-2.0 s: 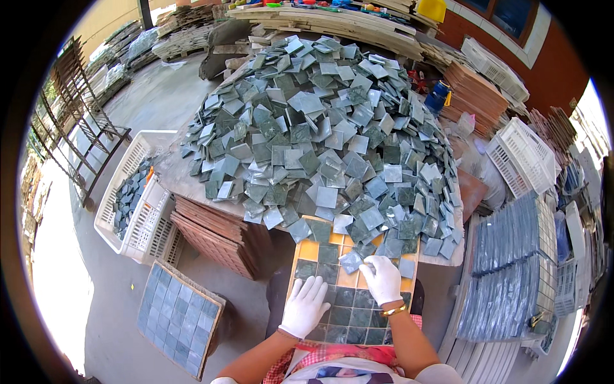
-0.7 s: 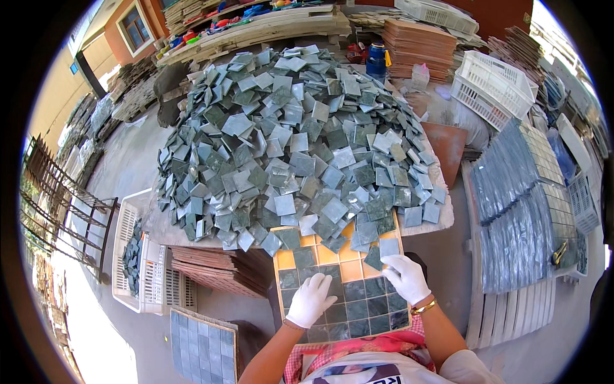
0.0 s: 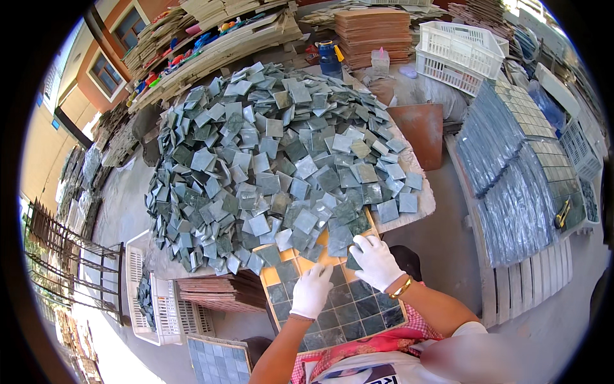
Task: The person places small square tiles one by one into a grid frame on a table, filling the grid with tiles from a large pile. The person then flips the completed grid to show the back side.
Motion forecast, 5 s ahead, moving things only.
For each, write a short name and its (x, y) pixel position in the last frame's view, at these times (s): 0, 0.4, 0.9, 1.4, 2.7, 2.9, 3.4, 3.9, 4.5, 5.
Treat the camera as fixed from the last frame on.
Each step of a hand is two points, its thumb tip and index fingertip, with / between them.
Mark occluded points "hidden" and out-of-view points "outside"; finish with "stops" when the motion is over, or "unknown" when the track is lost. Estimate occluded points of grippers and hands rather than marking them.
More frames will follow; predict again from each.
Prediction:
blue-gray square tile: (365, 251) (364, 252) (365, 254) (380, 250) (373, 262) stops
gray-green square tile: (388, 211) (388, 211) (388, 211) (388, 211) (388, 211) (388, 211) (390, 212) (396, 233) (381, 282) (378, 282)
left hand: (332, 287)/(330, 269) (342, 293)/(339, 273) (354, 283)/(349, 261) (364, 294)/(364, 271) (372, 306)/(371, 284) (375, 299)/(372, 276) (269, 290)/(271, 289) (191, 306)/(193, 299) (323, 315)/(322, 303) (360, 326)/(361, 313)
right hand: (357, 272)/(355, 253) (355, 284)/(346, 272) (367, 266)/(361, 247) (380, 243)/(375, 240) (378, 282)/(381, 276) (377, 287)/(382, 281) (387, 222)/(401, 201) (406, 222)/(401, 219) (385, 274)/(383, 272) (382, 283)/(384, 274)

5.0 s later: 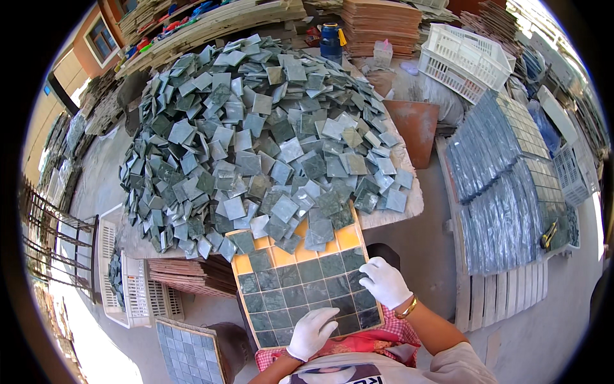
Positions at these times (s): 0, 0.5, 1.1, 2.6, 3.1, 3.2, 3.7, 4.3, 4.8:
gray-green square tile: (358, 280) (362, 283) (345, 281) hidden hidden hidden hidden hidden hidden
dark green square tile: (343, 305) (343, 305) (324, 313) (291, 305) (292, 305) (295, 307) (322, 308) (190, 293) hidden
left hand: (335, 324)/(336, 311) (340, 317)/(338, 301) (316, 320)/(324, 313) (286, 313)/(292, 306) (291, 318)/(298, 306) (294, 319)/(301, 307) (315, 321)/(321, 310) (182, 301)/(183, 295) (197, 293)/(202, 284)
right hand: (361, 281)/(363, 271) (365, 283)/(367, 277) (344, 284)/(343, 275) (353, 284)/(347, 273) (350, 281)/(343, 277) (353, 276)/(346, 272) (335, 308)/(329, 290) (349, 293)/(344, 287) (347, 219)/(338, 196)

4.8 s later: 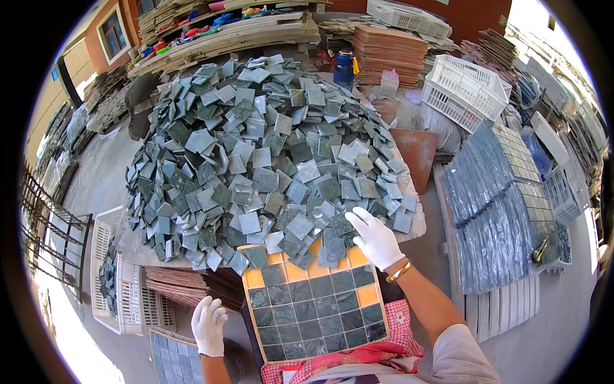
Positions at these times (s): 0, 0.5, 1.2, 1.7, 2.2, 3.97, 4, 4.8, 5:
dark green square tile: (343, 225) (367, 290) stops
left hand: (203, 305)/(207, 296) (326, 338)/(329, 326) (370, 330)/(370, 305) (337, 278)/(339, 251) (307, 244)/(307, 213) (272, 209)/(270, 202) stops
right hand: (357, 239)/(350, 217) (369, 300)/(365, 280) (342, 268)/(338, 247) (341, 249)/(349, 222) (322, 237)/(316, 223) (331, 200)/(335, 185) (331, 197)/(335, 184) (322, 167)/(325, 153) (304, 224)/(305, 193)

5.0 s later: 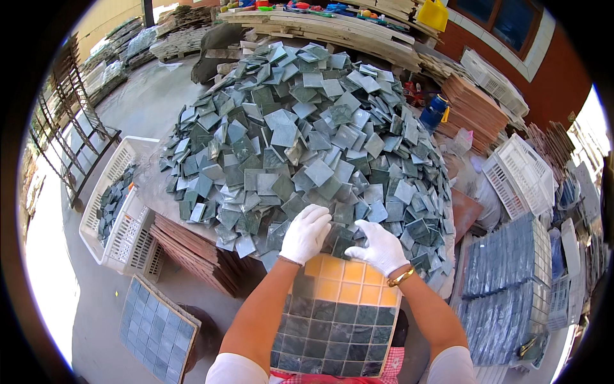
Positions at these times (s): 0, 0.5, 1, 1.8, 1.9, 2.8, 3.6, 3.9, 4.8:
orange grid tile frame: (338, 313) (338, 313) (338, 313) (338, 313) (338, 313) (338, 313) (338, 313) (338, 313) (326, 318)
left hand: (327, 225)/(328, 218) (327, 226)/(328, 218) (327, 226)/(328, 218) (327, 227)/(327, 219) (327, 227)/(327, 219) (326, 227)/(327, 219) (326, 226)/(326, 220) (327, 226)/(327, 220) (270, 288)/(271, 276)
right hand: (351, 247)/(363, 218) (338, 254)/(361, 224) (388, 217)/(404, 197) (375, 255)/(380, 247) (368, 265)/(374, 255) (353, 256)/(356, 248) (341, 251)/(347, 242) (342, 248)/(345, 240) (342, 245)/(346, 237)

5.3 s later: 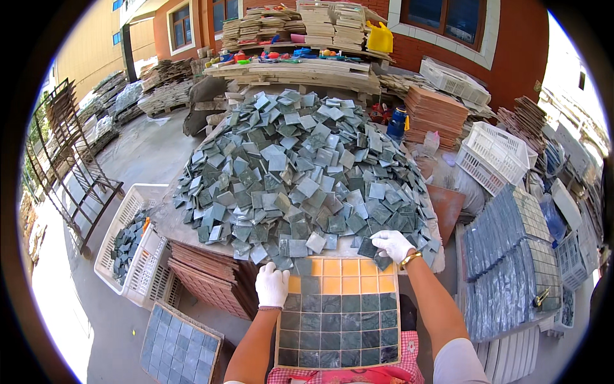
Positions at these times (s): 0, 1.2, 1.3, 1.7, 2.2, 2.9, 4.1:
dark green square tile: (368, 248) (369, 282) stops
dark green square tile: (383, 260) (383, 259) (380, 259) (386, 284) stops
dark green square tile: hidden hidden hidden hidden (384, 247) (389, 263) (385, 267)
left hand: (287, 271)/(280, 277) (376, 311)/(374, 287) (377, 312)/(373, 287) (373, 316)/(365, 291) (390, 315)/(387, 290) unknown
right hand: (372, 242)/(368, 241) (384, 268)/(392, 253) (374, 269)/(386, 253) (385, 295)/(383, 277) (381, 258)/(389, 248) (391, 274)/(390, 255) (398, 318)/(401, 306)

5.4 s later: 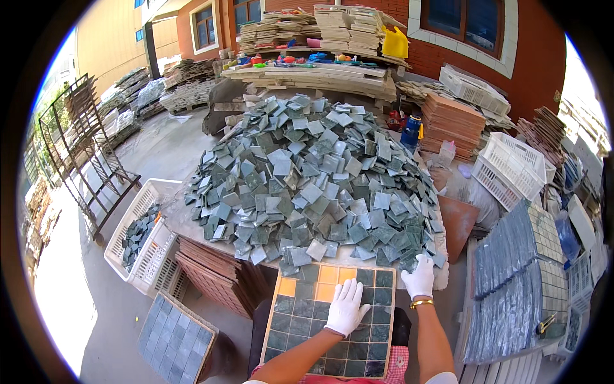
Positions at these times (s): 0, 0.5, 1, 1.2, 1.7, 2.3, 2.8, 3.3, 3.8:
gray-green square tile: (409, 262) (377, 272) (408, 269) (399, 275) (398, 285) (384, 281) (386, 282) (390, 282) (402, 285)
left hand: (368, 306)/(360, 284) (369, 299)/(366, 279) (367, 302)/(365, 281) (366, 297)/(365, 277) (368, 295)/(363, 270) (360, 286)/(366, 267) (358, 279)/(364, 269) (357, 286)/(362, 269) (363, 314)/(365, 291)
right hand: (406, 270)/(416, 258) (386, 267)/(392, 253) (398, 274)/(405, 263) (390, 279)/(399, 267) (387, 286)/(398, 276) (376, 286)/(391, 276) (377, 287)/(393, 277) (382, 287)/(395, 277) (393, 283)/(395, 275)

